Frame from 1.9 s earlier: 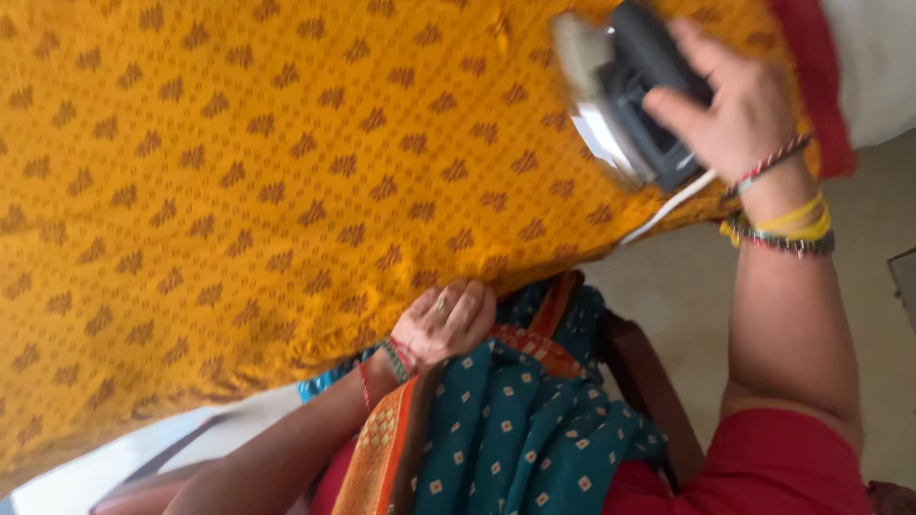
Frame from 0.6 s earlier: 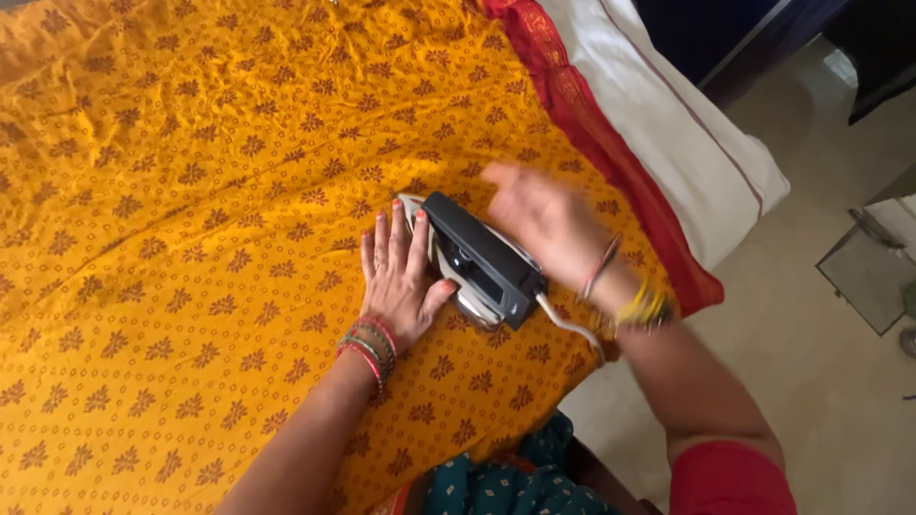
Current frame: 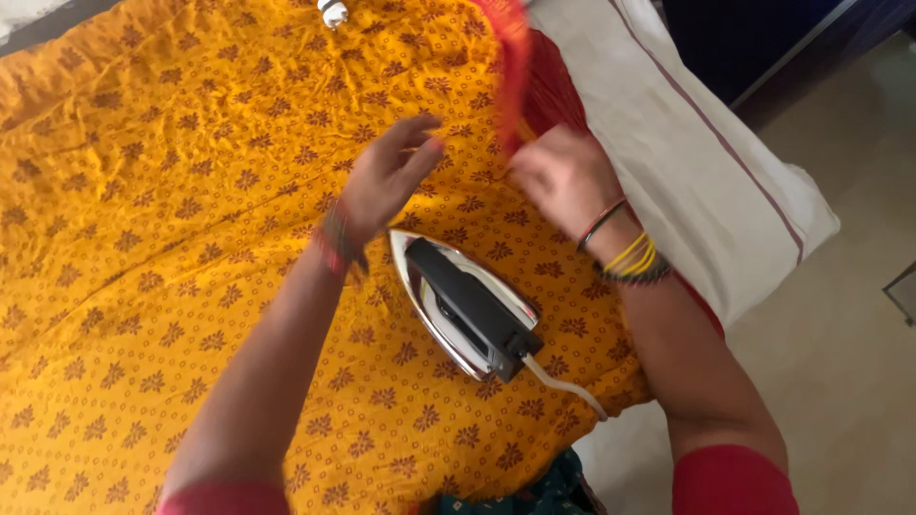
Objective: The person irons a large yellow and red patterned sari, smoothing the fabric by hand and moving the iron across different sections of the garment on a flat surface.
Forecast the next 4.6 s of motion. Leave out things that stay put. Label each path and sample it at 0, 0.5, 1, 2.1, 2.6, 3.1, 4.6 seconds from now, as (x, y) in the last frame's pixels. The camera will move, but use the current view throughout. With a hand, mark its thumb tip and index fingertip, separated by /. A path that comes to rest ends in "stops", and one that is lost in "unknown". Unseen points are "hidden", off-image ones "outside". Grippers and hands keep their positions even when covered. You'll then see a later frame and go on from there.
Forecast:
yellow patterned sari with red border: (265, 250) (295, 227) (288, 244) (288, 261) (268, 276) (270, 285) (266, 305)
left hand: (438, 148)/(434, 120) (451, 138)/(471, 102) (451, 131)/(469, 95) (442, 131)/(460, 96) (442, 141)/(452, 103) (444, 146)/(454, 109) (441, 149)/(434, 101)
right hand: (521, 175)/(524, 166) (608, 137)/(634, 130) (637, 129)/(649, 131) (660, 157)/(662, 166) (632, 137)/(659, 136) (514, 19)/(514, 5) (525, 3)/outside

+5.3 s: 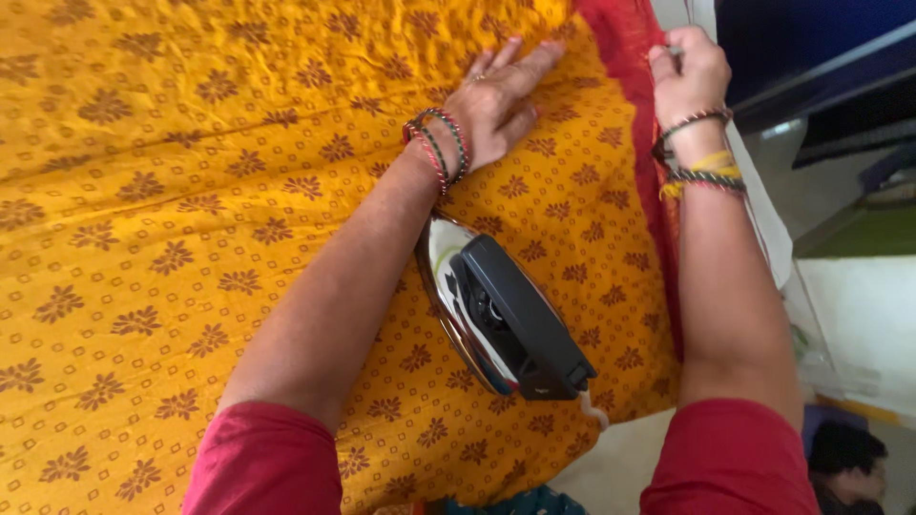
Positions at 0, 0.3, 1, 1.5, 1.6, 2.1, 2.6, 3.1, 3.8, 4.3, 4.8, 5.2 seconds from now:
black and chrome clothes iron: (508, 312) (508, 312) (508, 312) (508, 312) (508, 312) (508, 312) (508, 312) (508, 312) (584, 269) (721, 247) (671, 339) (744, 291)
yellow patterned sari with red border: (286, 207) (291, 193) (303, 178) (327, 169) (327, 169) (306, 168) (292, 149) stops
left hand: (541, 110)/(561, 41) (542, 120)/(566, 81) (542, 111)/(569, 67) (578, 65)/outside (578, 58)/outside (538, 20)/outside outside (492, 69)/(502, 47) (450, 369)/(451, 302) (591, 470)/(607, 396) (577, 457)/(619, 407) (574, 451)/(607, 405)
right hand: (659, 48)/(666, 39) (697, 62)/(683, 76) (721, 197)/(727, 205) (630, 158)/(652, 113) (562, 134)/(576, 70) outside (589, 129)/(608, 68) (720, 219)/(754, 205) (608, 285)/(627, 241) (732, 254)/(783, 224) (697, 363)/(727, 328) (756, 296)/(795, 265)

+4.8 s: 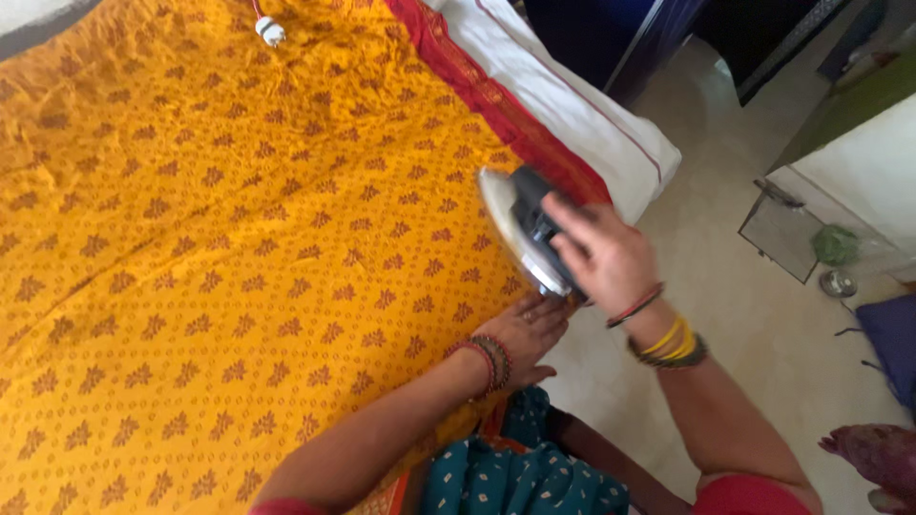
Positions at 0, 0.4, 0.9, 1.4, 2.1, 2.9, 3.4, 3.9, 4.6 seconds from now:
black and chrome clothes iron: (532, 232) (603, 173) (485, 188) (503, 132) (485, 127) (470, 85) (470, 67) (465, 108) (471, 62)
yellow patterned sari with red border: (236, 229) (236, 229) (236, 229) (236, 229) (236, 229) (236, 229) (236, 229) (174, 213) (154, 211)
left hand: (550, 376)/(565, 318) (545, 372)/(557, 322) (539, 381)/(556, 336) (544, 383)/(562, 342) (543, 385)/(561, 351) (524, 355)/(544, 353) (388, 74)/(373, 35) (341, 5)/(334, 4) (337, 8)/outside
right hand: (557, 239)/(550, 198) (614, 172)/(622, 132) (502, 191)/(491, 149) (514, 133)/(515, 92) (499, 129)/(501, 90) (476, 87)/(482, 41) (476, 80)/(499, 25) (486, 111)/(479, 59) (476, 73)/(492, 25)

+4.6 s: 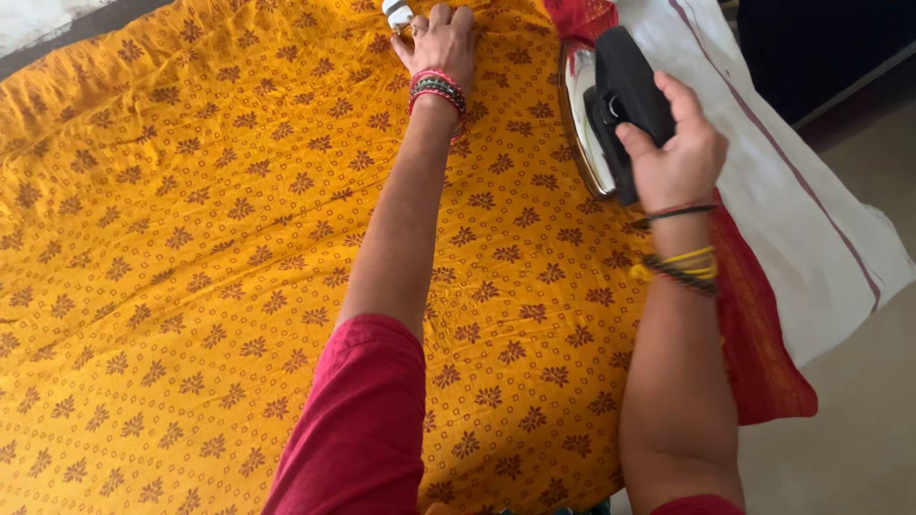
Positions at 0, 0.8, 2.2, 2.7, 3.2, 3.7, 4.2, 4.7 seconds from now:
black and chrome clothes iron: (615, 114) (606, 171) (487, 260) (496, 252) (498, 364) (649, 321) (702, 293) (514, 399)
yellow patterned sari with red border: (272, 236) (277, 341) stops
left hand: (467, 36)/(465, 24) (444, 130)/(449, 113) (385, 165)/(390, 117) (403, 387)/(369, 323) (425, 368)/(398, 313) (420, 358)/(394, 305) (417, 358)/(391, 304) (414, 363)/(386, 307)
right hand: (620, 131)/(653, 77) (640, 191)/(640, 128) (512, 264)/(507, 218) (506, 256)/(509, 205) (509, 364)/(499, 311) (658, 313)/(682, 260) (707, 286)/(733, 235) (542, 406)/(529, 352)

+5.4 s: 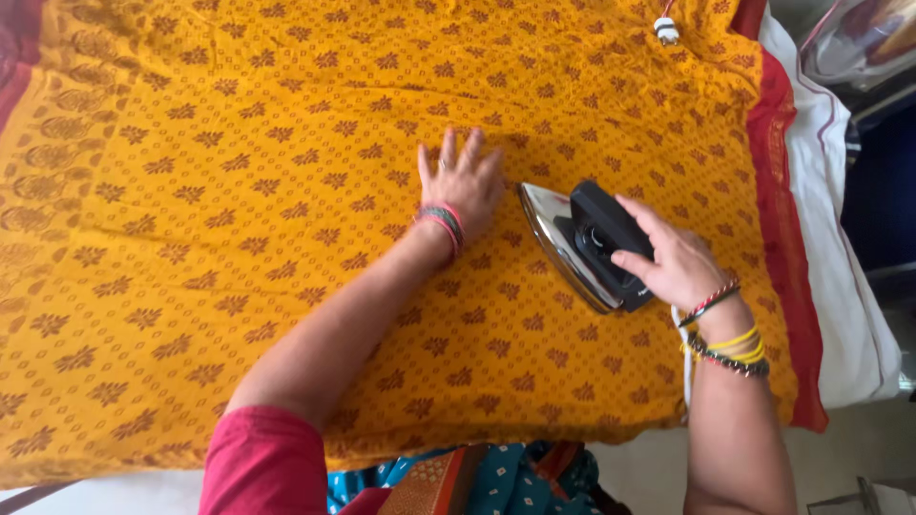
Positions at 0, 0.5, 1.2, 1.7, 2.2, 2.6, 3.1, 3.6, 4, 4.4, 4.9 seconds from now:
black and chrome clothes iron: (591, 245) (584, 231) (566, 209) (564, 209) (560, 209) (606, 162) (594, 134) (592, 119) (521, 157) (483, 137) (458, 133)
yellow patterned sari with red border: (394, 186) (407, 143) (413, 147) (412, 143) (415, 147) (406, 129) (408, 119) (414, 114) (407, 128) (392, 146) (389, 165)
left hand: (504, 185)/(500, 150) (484, 55)/(490, 51) (529, 112)/(525, 96) (515, 126)/(516, 112) (514, 91)/(523, 87) (518, 85)/(520, 68) (500, 63)/(519, 53) (503, 34)/(512, 25) (425, 69)/(421, 48) (404, 15)/(395, 11) (413, 49)/(411, 47)
right hand: (617, 259)/(622, 197) (607, 247)/(614, 185) (596, 226)/(594, 167) (596, 228)/(592, 168) (594, 228)/(592, 167) (630, 175)/(647, 116) (623, 143)/(630, 85) (619, 131)/(626, 69) (553, 166)/(540, 113) (512, 140)/(499, 86) (486, 138)/(469, 85)

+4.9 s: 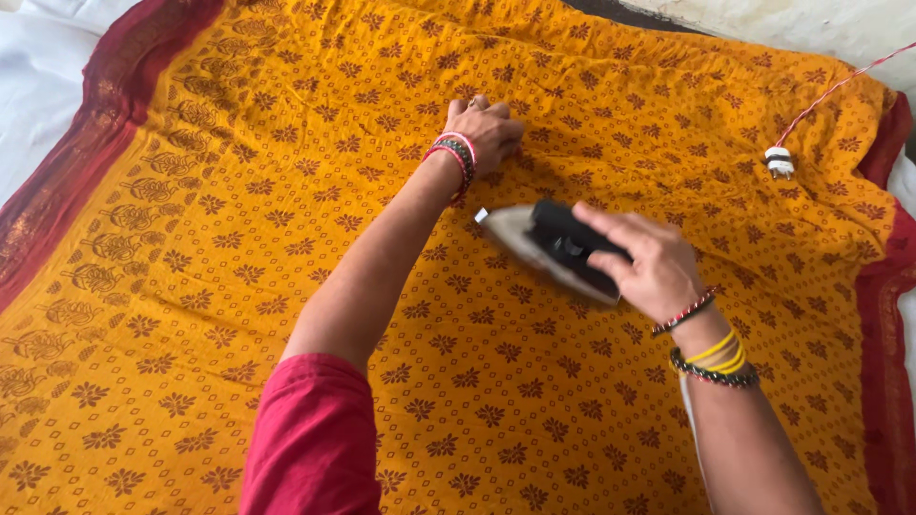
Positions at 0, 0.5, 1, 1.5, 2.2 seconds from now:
black and chrome clothes iron: (558, 250) (554, 228) (496, 218) (465, 226) (401, 210)
yellow patterned sari with red border: (472, 257) (470, 256) (443, 265) (435, 286) (411, 310)
left hand: (514, 148)/(511, 145) (478, 112)/(474, 101) (394, 113)/(392, 106) (391, 98)/(390, 87) (276, 142)/(251, 92)
right hand: (587, 259)/(579, 207) (582, 232)/(578, 177) (527, 219)/(515, 166) (496, 225)/(485, 172) (424, 211)/(407, 158)

